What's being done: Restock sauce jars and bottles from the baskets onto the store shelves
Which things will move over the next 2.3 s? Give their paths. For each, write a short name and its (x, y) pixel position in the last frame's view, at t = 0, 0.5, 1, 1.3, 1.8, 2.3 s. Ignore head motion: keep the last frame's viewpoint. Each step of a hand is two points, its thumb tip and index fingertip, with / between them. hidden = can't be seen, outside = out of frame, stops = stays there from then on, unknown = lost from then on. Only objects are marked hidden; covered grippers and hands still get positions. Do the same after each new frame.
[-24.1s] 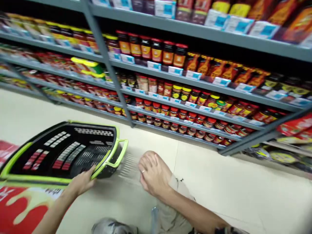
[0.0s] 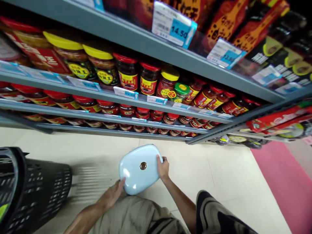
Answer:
right hand: (158, 155)/(159, 158) (153, 153)/(158, 143) (153, 153)/(158, 143) (155, 153)/(159, 143) (154, 155)/(161, 145) (154, 156)/(160, 146)

